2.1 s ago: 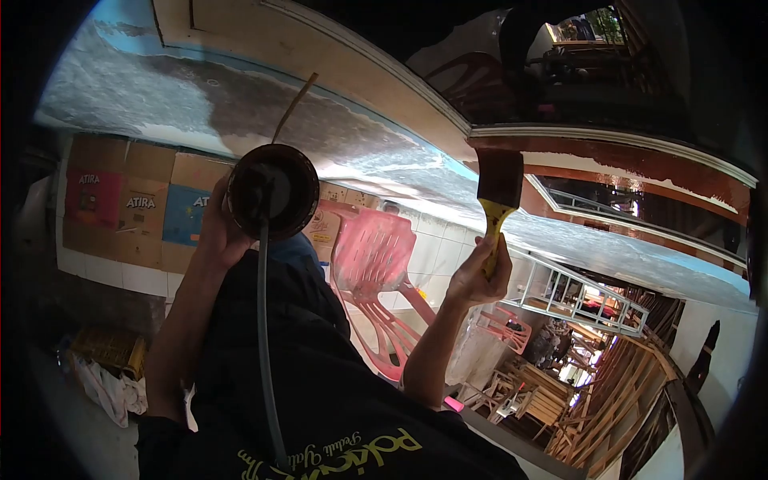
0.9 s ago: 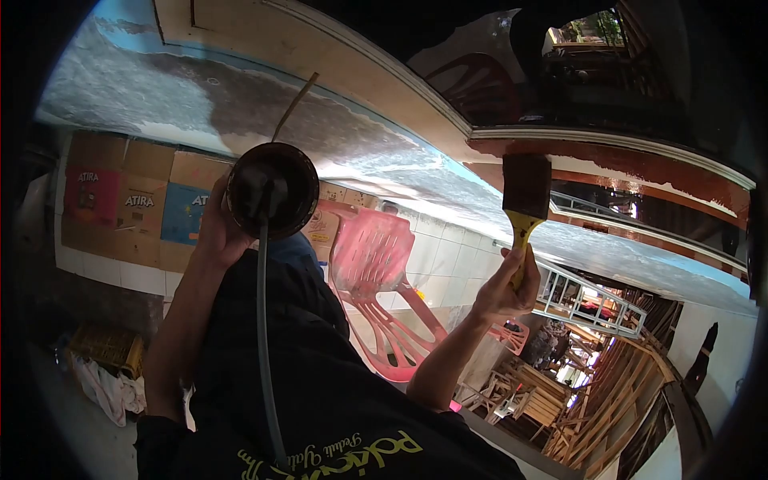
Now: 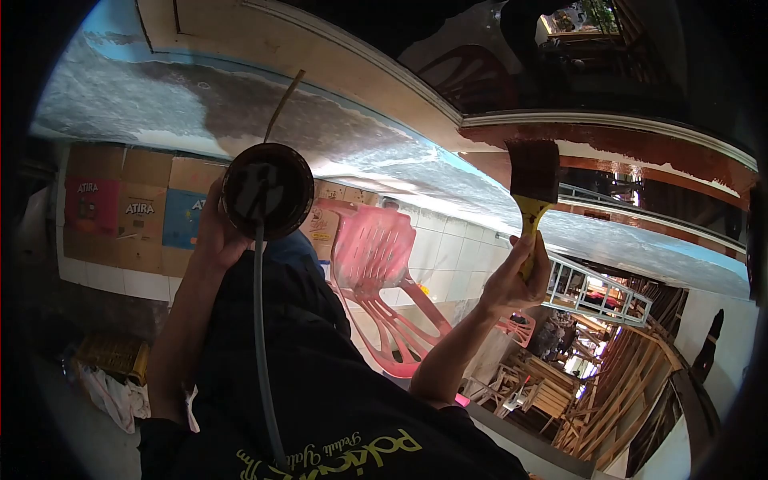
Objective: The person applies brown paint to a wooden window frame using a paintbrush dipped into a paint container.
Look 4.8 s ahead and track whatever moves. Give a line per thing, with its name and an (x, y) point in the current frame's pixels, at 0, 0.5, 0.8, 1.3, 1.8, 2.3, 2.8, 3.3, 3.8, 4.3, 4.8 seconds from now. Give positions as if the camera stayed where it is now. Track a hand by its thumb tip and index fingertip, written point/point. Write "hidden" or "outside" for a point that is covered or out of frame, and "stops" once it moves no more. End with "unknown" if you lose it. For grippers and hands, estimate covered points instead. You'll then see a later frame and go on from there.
open can of brown paint with stirring rod: (268, 191) (268, 192) (266, 193) (267, 200) (277, 207) (296, 216) (304, 220) (294, 219) stops
yellow-handled paintbrush: (533, 204) (536, 213) (536, 220) (533, 251) (521, 277) (518, 282) (436, 259) (366, 248) (368, 252) (381, 255) (320, 243)
left hand: (223, 176)/(253, 168) (222, 178)/(253, 171) (220, 181)/(252, 175) (222, 188)/(253, 181) (232, 190)/(261, 183) (247, 192)/(280, 189) (252, 194)/(283, 194) (246, 193)/(280, 194) stops
right hand: (530, 238)/(540, 234) (532, 247)/(541, 240) (532, 255)/(539, 249) (530, 285)/(537, 274) (521, 307)/(527, 297) (520, 311)/(520, 298) (450, 293)/(445, 278) (376, 280)/(387, 266) (361, 290)/(377, 278) (355, 286)/(364, 273) (332, 280)/(343, 261)

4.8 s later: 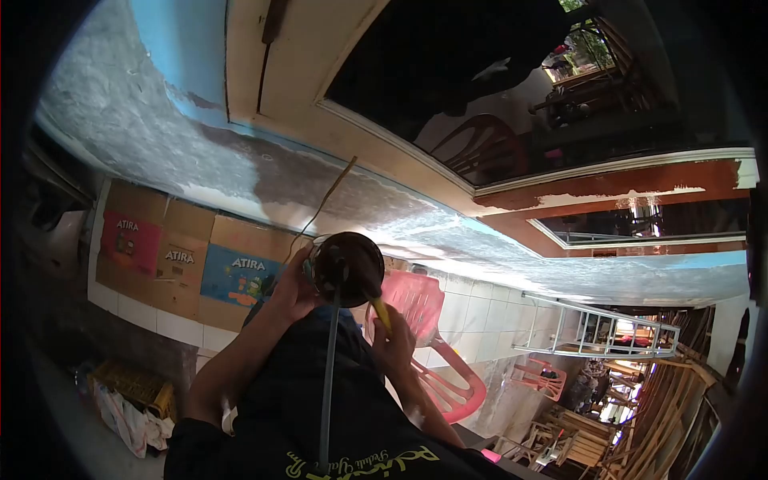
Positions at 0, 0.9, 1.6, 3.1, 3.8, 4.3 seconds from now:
yellow-handled paintbrush: (370, 292) (367, 293) (388, 299) (425, 300) (416, 282) (426, 282)
right hand: (379, 321)/(388, 305) (374, 323)/(381, 310) (378, 324)/(389, 309) (401, 333)/(409, 316) (428, 313)/(410, 316) (436, 310)/(417, 317)

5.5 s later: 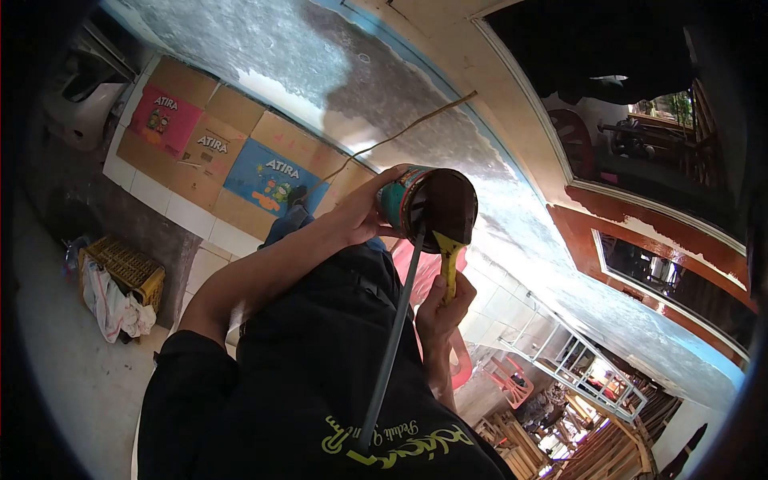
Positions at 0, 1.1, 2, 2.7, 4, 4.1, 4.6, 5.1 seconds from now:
yellow-handled paintbrush: (450, 238) (482, 253) (467, 239) (467, 237) (483, 273) (450, 237) stops
right hand: (439, 278)/(454, 272) (455, 282)/(464, 280) (441, 264)/(461, 258) (444, 267)/(461, 262) (444, 281)/(445, 282) (439, 270)/(434, 277) (436, 270)/(436, 270) (430, 275)/(435, 267)

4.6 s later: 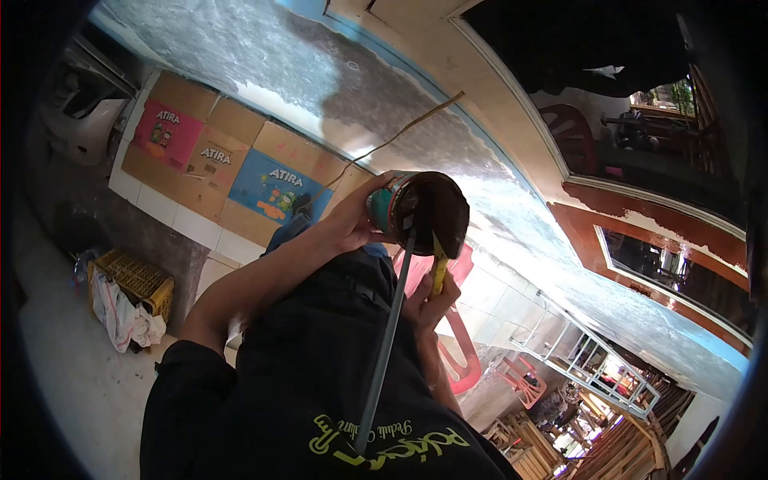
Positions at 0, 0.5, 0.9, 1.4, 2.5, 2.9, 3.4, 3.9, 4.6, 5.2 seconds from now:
open can of brown paint with stirring rod: (415, 211) (417, 210) (421, 209) (419, 209) (409, 208) (413, 207) (449, 199) (448, 223) stops
yellow-handled paintbrush: (443, 240) (443, 244) (429, 242) (438, 254) (433, 251) (459, 236) (553, 255) (601, 282) (615, 278) (620, 266)
left hand: (386, 176)/(407, 194) (382, 173)/(404, 188) (388, 171)/(414, 185) (389, 170)/(414, 184) (373, 172)/(401, 184) (385, 171)/(412, 185) (427, 169)/(452, 182) (432, 192)/(452, 203) (426, 192)/(446, 201) (425, 193)/(447, 203)
right hand: (432, 274)/(433, 274) (428, 279)/(433, 270) (422, 277)/(443, 266) (422, 281)/(441, 269) (425, 278)/(443, 269) (458, 281)/(463, 271) (574, 303)/(565, 286) (611, 339)/(606, 316) (622, 335)/(619, 314) (627, 324)/(623, 302)

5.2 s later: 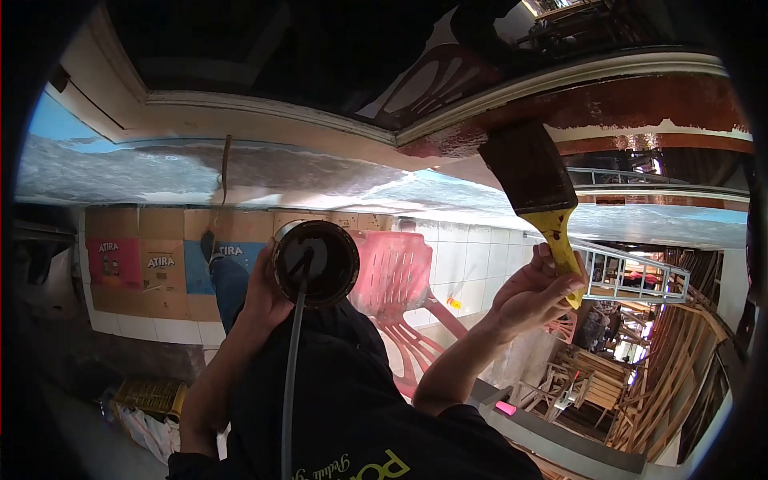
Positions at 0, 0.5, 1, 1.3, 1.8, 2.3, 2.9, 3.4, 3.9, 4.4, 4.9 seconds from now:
yellow-handled paintbrush: (542, 209) (553, 220) (548, 214) (547, 210) (551, 212) (553, 212) (546, 217) (557, 224) (580, 226) (588, 227) (602, 227)
right hand: (584, 287)/(571, 253) (586, 299)/(575, 268) (576, 294)/(567, 263) (575, 295)/(567, 264) (571, 305)/(565, 272) (570, 301)/(564, 275) (563, 305)/(563, 278) (576, 311)/(567, 283) (598, 312)/(591, 285) (607, 310)/(599, 283) (616, 315)/(607, 288)

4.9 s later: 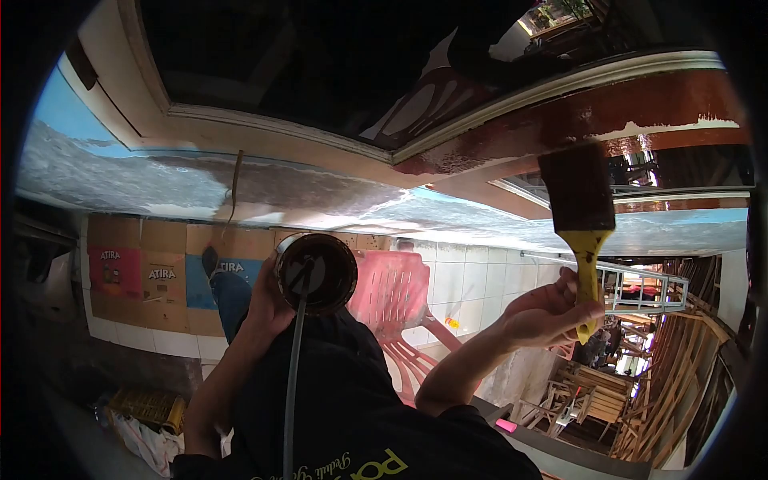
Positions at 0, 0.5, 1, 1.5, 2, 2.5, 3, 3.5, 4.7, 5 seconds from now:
yellow-handled paintbrush: (583, 232) (594, 235) (602, 231) (583, 230) (556, 226) (548, 229) (530, 232) (527, 230) (505, 221) (519, 229)
right hand: (601, 312)/(593, 288) (608, 314)/(597, 291) (617, 312)/(603, 287) (601, 309)/(592, 289) (577, 302)/(575, 283) (569, 304)/(561, 284) (552, 304)/(551, 281) (548, 299)/(545, 280) (531, 288)/(531, 270) (540, 294)/(538, 277)

